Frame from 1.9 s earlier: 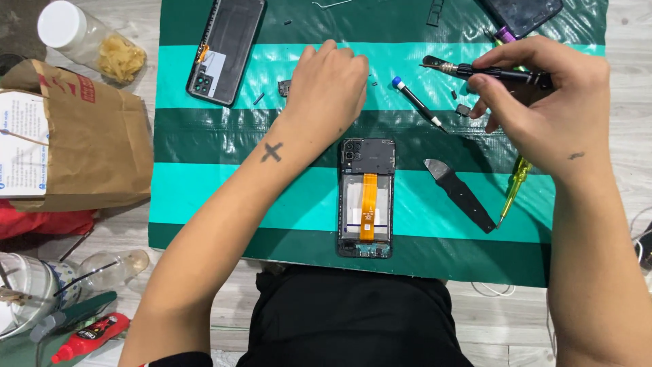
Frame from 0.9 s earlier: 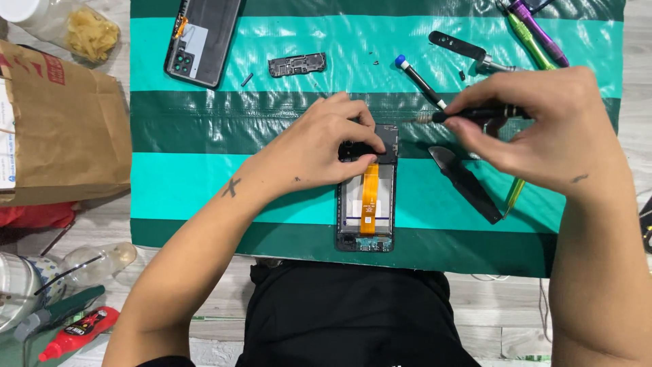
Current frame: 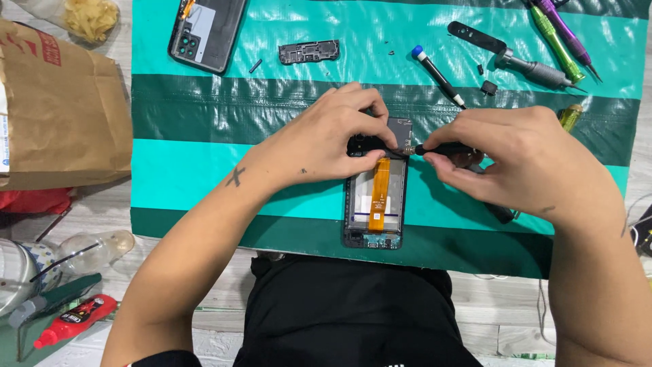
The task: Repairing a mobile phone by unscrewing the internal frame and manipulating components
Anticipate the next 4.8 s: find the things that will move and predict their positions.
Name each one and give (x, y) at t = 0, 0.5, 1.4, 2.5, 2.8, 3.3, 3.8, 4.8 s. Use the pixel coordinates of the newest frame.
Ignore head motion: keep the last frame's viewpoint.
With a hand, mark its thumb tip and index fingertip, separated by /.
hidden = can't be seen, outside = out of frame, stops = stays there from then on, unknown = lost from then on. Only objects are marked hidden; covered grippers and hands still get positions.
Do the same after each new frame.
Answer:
black precision screwdriver: (450, 149) (453, 147) (415, 145) (408, 146) (408, 148) (419, 143) (405, 149) (420, 147)
left hand: (378, 153)/(387, 148) (379, 153)/(389, 149) (379, 156)/(393, 142) (377, 160)/(381, 148) (378, 156)/(388, 142) (379, 157)/(390, 143) (376, 158)/(388, 142) (367, 48)/(374, 53)
right hand: (443, 162)/(439, 145) (446, 161)/(441, 144) (448, 153)/(444, 141) (411, 152)/(412, 143) (420, 164)/(423, 145) (430, 173)/(433, 139) (421, 150)/(425, 142) (418, 165)/(439, 141)

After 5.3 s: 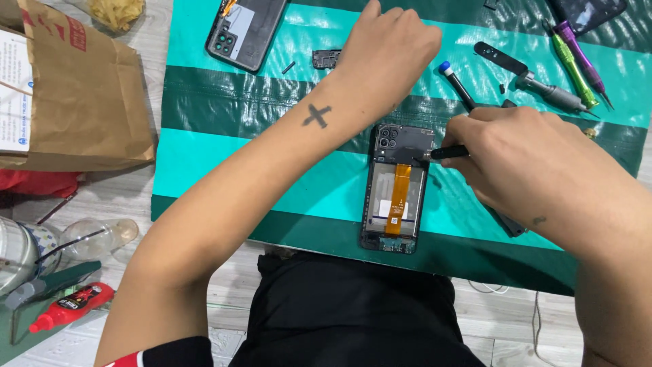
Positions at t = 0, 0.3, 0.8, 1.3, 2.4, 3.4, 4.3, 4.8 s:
black precision screwdriver: (453, 152) (450, 152) (441, 149) (431, 147) (467, 143) (505, 148) (485, 159) (487, 158)
left hand: (406, 46)/(411, 53) (411, 56)/(413, 55) (391, 67)/(378, 68) (388, 85)/(381, 79) (405, 136)/(399, 132) (417, 164)/(417, 164) (414, 168)/(417, 166) (414, 168)/(416, 166)
right hand: (464, 161)/(481, 161) (460, 162)/(469, 153) (435, 159)/(444, 161) (444, 159)/(451, 157) (434, 148)/(493, 167) (480, 150)/(526, 149) (461, 164)/(499, 166) (461, 163)/(496, 164)

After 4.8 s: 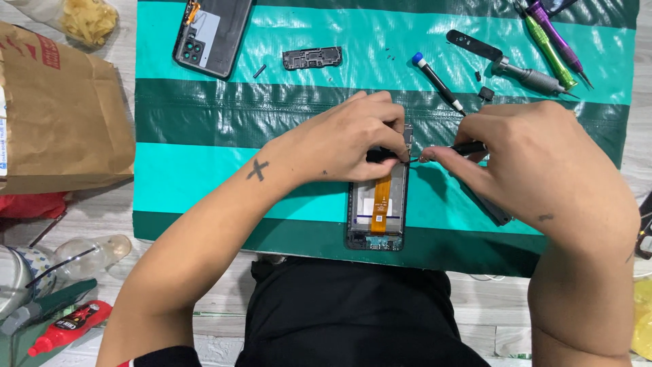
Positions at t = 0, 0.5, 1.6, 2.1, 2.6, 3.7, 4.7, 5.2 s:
black precision screwdriver: (466, 149) (464, 149) (441, 159) (434, 157) (430, 160) hidden (431, 154) (433, 157)
left hand: (392, 164)/(395, 162) (399, 168)/(395, 160) (398, 165)/(395, 160) (390, 167)/(397, 158) (390, 169)/(397, 161) (418, 169)/(446, 88) (370, 135)/(378, 125) (370, 130)/(378, 121)
right hand: (440, 155)/(476, 154) (439, 158)/(474, 154) (431, 172)/(451, 161) (429, 169)/(448, 158) (438, 171)/(439, 165) (436, 153)/(458, 159) (443, 181)/(437, 134) (452, 177)/(446, 133)

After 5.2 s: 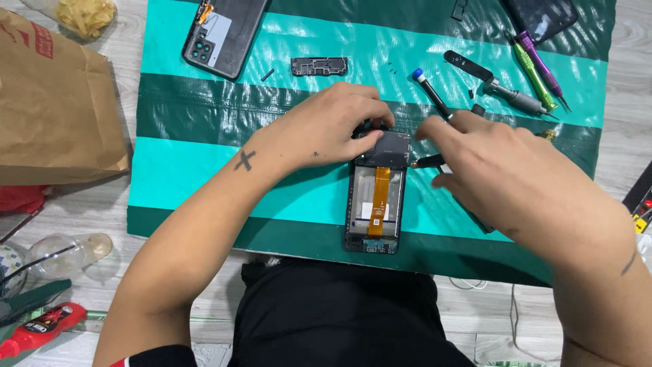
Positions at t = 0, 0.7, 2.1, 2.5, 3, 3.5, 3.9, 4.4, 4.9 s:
opened phone with orange flex cable: (376, 192) (377, 192) (374, 193) (375, 193) (377, 193) (380, 197) (380, 197) (381, 189) (351, 137)
black precision screwdriver: (433, 160) (419, 164) hidden hidden hidden hidden (477, 155) (481, 150) (481, 150)
small black speaker cover plate: (319, 67) (319, 67) (319, 67) (319, 67) (319, 67) (319, 67) (322, 72) outside (303, 139)
left hand: (375, 134)/(382, 126) (376, 136)/(383, 127) (373, 136)/(380, 130) (372, 133)/(381, 130) (374, 132)/(382, 129) (302, 12)/(313, 3) (312, 80)/(324, 54) outside (309, 139)/(307, 125)
right hand: (449, 179)/(446, 139) (443, 166)/(435, 156) (455, 161)/(435, 145) (449, 173)/(453, 179) (437, 168)/(436, 174) (496, 173)/(473, 147) (485, 187)/(472, 158) (376, 254)/(366, 210) (352, 199)/(346, 151)

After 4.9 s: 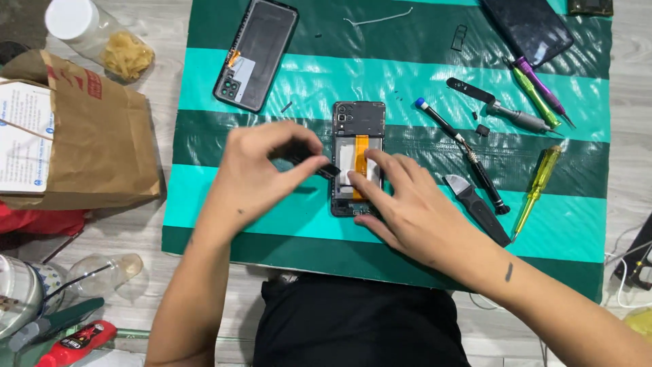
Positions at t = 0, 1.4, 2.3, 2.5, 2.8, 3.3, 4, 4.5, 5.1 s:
opened phone with orange flex cable: (358, 159) (361, 153) (361, 155) (361, 155) (361, 154) (357, 156) (359, 155) (335, 159) (354, 229)
small black speaker cover plate: (314, 162) (359, 202) (360, 204) (358, 204) (357, 204) (359, 203) (360, 203) hidden hidden
left hand: (319, 162)/(317, 150) (340, 213)/(341, 194) (338, 215)/(342, 201) (341, 211)/(346, 204) (342, 213)/(345, 200) (342, 232)/(339, 196) (380, 199)/(353, 147) (341, 201)/(327, 120) (316, 233)/(388, 222)
right hand: (360, 215)/(353, 171) (376, 217)/(369, 200) (376, 220)/(367, 202) (375, 210)/(364, 206) (365, 232)/(363, 203) (384, 246)/(382, 215) (418, 214)/(414, 190) (418, 214)/(411, 198) (416, 215)/(420, 169)

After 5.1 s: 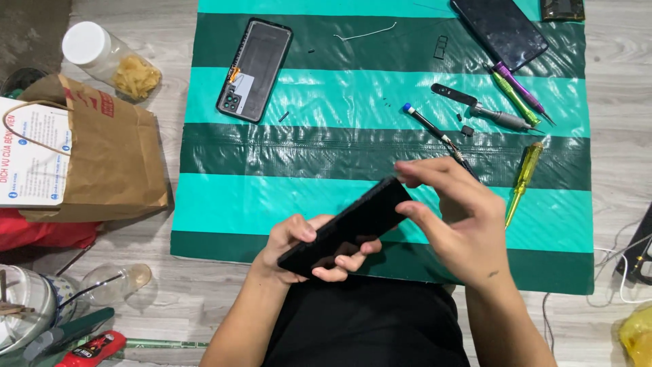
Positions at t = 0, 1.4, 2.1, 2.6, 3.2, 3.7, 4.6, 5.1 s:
opened phone with orange flex cable: (344, 229) (380, 219) (330, 165) (351, 169) (367, 177) stops
black precision screwdriver: (458, 158) (458, 158) (458, 158) (458, 158) (462, 162) (519, 139) (476, 221) (424, 224)
small black speaker cover plate: hidden hidden (305, 201) hidden hidden (371, 227) stops
left hand: (308, 234)/(377, 222) (351, 263)/(350, 230) (340, 202)/(338, 188) (374, 221)/(371, 190) (382, 240)/(390, 209) (369, 97)/(375, 95) (355, 196)/(360, 189) (358, 217)/(362, 209)
right hand: (399, 212)/(399, 168) (408, 229)/(420, 223) unknown

